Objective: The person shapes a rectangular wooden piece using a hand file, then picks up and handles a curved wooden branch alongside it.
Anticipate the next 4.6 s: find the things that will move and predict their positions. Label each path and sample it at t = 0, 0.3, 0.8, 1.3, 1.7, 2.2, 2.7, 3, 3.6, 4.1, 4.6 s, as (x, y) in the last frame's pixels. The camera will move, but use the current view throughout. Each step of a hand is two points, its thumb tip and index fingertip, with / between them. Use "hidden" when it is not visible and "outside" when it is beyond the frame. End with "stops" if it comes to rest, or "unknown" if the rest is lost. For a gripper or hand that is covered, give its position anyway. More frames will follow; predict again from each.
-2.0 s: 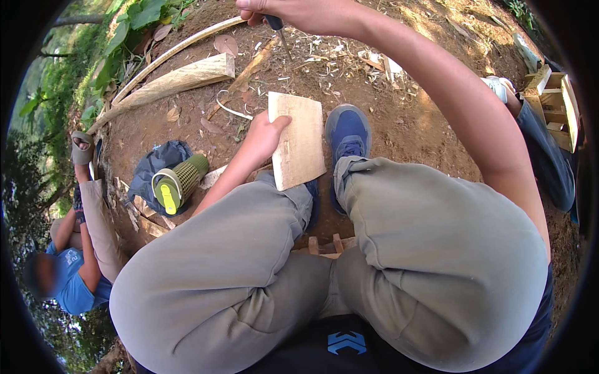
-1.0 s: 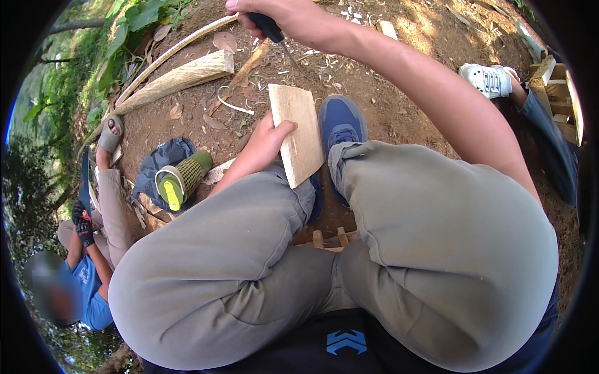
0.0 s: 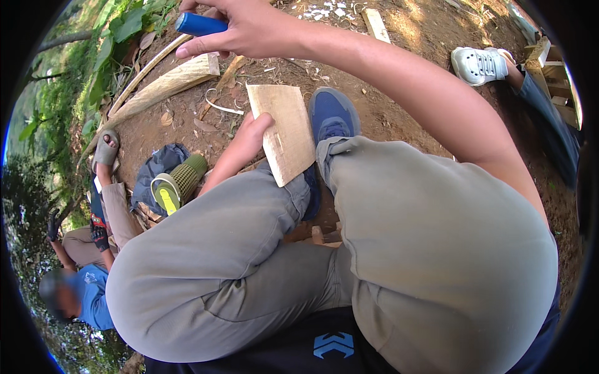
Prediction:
hand file with blue handle: (223, 29) (175, 23) (171, 41) (176, 40) (173, 63) (239, 75) (241, 76) (246, 79) (256, 78) (264, 77) (253, 76)
right hand: (177, 49)/(187, 24) (138, 48)/(161, 46) (136, 54)/(158, 58) (139, 53)/(160, 57) (140, 67)/(160, 67) (146, 56)/(159, 62) (137, 51)/(164, 66) (154, 47)/(170, 65) (149, 66)/(167, 76) (202, 32)/(209, 47) (181, 11)/(190, 38)

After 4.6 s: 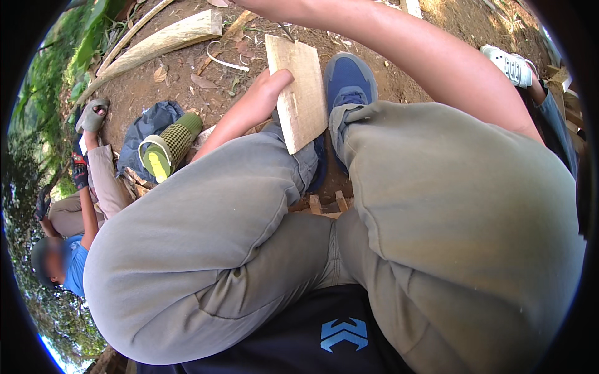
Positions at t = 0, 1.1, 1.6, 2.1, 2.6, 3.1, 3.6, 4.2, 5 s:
hand file with blue handle: (281, 25) (193, 11) (293, 20) (285, 25) (286, 33) (192, 20) (280, 34) (211, 14) (216, 20)
right hand: outside (177, 0)/(198, 4) outside outside outside (171, 4)/(189, 16) outside/(193, 7) outside/(204, 13) outside/(209, 19)

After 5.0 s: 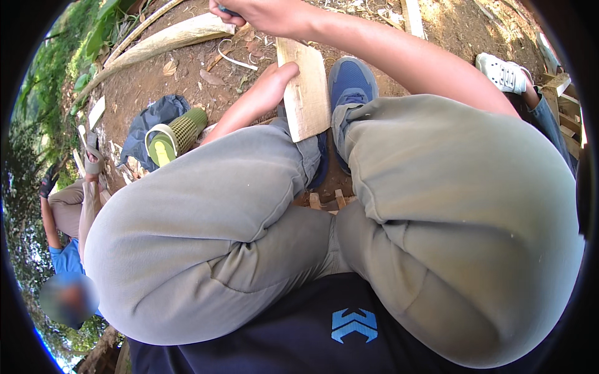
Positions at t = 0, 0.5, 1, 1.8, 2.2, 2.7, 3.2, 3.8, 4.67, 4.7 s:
hand file with blue handle: (236, 14) (255, 13) (251, 13) (281, 24) (287, 14) (285, 13) (306, 20) (314, 47) stops
left hand: (300, 65)/(308, 74) (302, 64)/(311, 72) (302, 62)/(310, 74) (303, 64)/(311, 74) (302, 62)/(312, 72) (301, 62)/(307, 74) (302, 65)/(310, 71) (302, 64)/(310, 71) (310, 61)/(312, 50) (309, 61)/(312, 50)
right hand: outside/(229, 13) outside/(241, 9) outside/(236, 8) outside/(267, 12) outside/(276, 8) outside/(272, 8) outside outside (240, 6)/outside (238, 5)/outside

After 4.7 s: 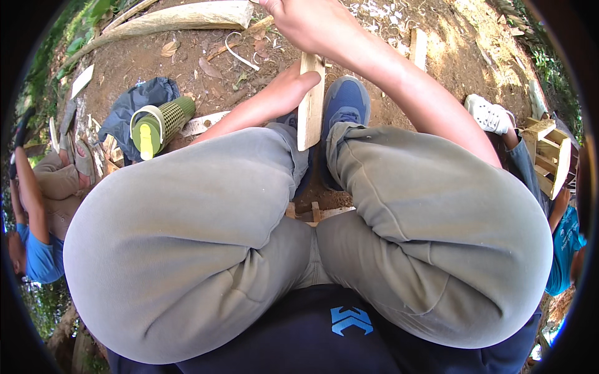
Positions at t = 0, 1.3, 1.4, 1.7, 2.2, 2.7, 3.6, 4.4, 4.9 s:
hand file with blue handle: (324, 63) hidden hidden hidden hidden hidden (363, 64) (351, 77) (350, 73)
left hand: (315, 75)/(316, 64) (313, 94)/(319, 76) (310, 99)/(320, 78) (308, 97)/(320, 77) (316, 96)/(322, 75) (312, 90)/(320, 74) (294, 97)/(303, 84) (300, 96)/(309, 79) (303, 95)/(311, 80)
right hand: (269, 3)/outside (278, 41)/(289, 40) (279, 39)/(292, 40) (272, 41)/(290, 39) (284, 38)/(294, 38) (278, 36)/(291, 35) (374, 65)/(385, 74) (373, 88)/(374, 94) (367, 81)/(370, 88)

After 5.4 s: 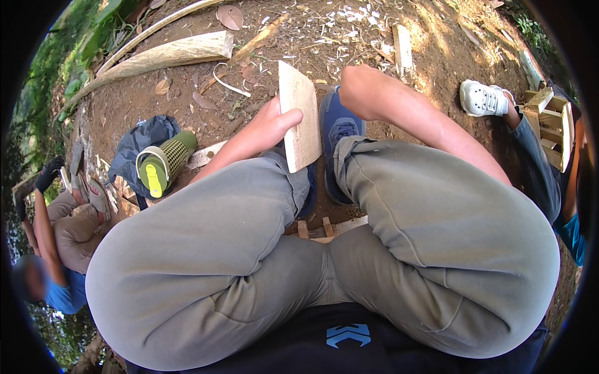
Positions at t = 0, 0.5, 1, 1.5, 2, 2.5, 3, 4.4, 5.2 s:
rectangular wooden board: (300, 114) (302, 113) (291, 125) (281, 124) (283, 93) (324, 106) (349, 121) (342, 120) (338, 122)
hand file with blue handle: (337, 90) (338, 85) (339, 80) (375, 60) (390, 42) (400, 50) (391, 49) (436, 109) (427, 107)
left hand: (297, 115)/(305, 99) (302, 114)/(309, 99) (282, 131)/(289, 107) (262, 144)/(268, 116) (246, 118)/(254, 86) (284, 108)/(282, 85) (317, 126)/(311, 110) (357, 130)/(321, 88) (352, 131)/(320, 90)
right hand: (357, 96)/(362, 102) (341, 109)/(342, 112) (358, 83)/(355, 84) (383, 65)/(388, 69) (376, 65)/(382, 62) (373, 81)/(386, 67) (372, 98)/(386, 78) (453, 126)/(447, 101) (447, 127)/(437, 100)

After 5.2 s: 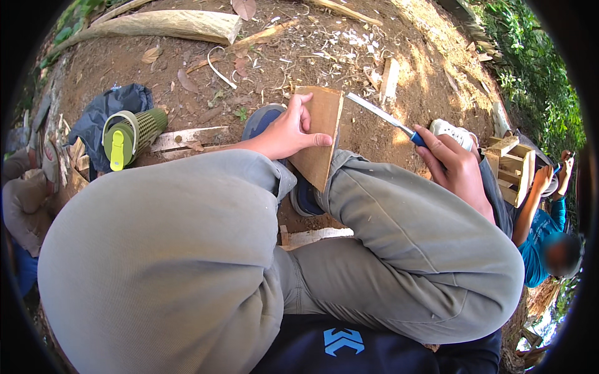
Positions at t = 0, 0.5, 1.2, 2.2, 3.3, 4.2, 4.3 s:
rectangular wooden board: (317, 132) (316, 132) (319, 130) (317, 127) (317, 119) stops
hand file with blue handle: (410, 133) (413, 120) (397, 115) (381, 145) (370, 115) (400, 107) (397, 107)
left hand: (332, 143)/(305, 99) (329, 150)/(305, 101) (339, 142)/(314, 161) (348, 142)/(319, 154) (351, 129)/(325, 144) (347, 134)/(320, 147) (346, 134)/(320, 148)
right hand: (423, 153)/(420, 129) (428, 137)/(420, 114) (433, 141)/(430, 133) (390, 175)/(394, 147) (383, 154)/(385, 118) (416, 120)/(413, 107) (413, 120)/(410, 105)

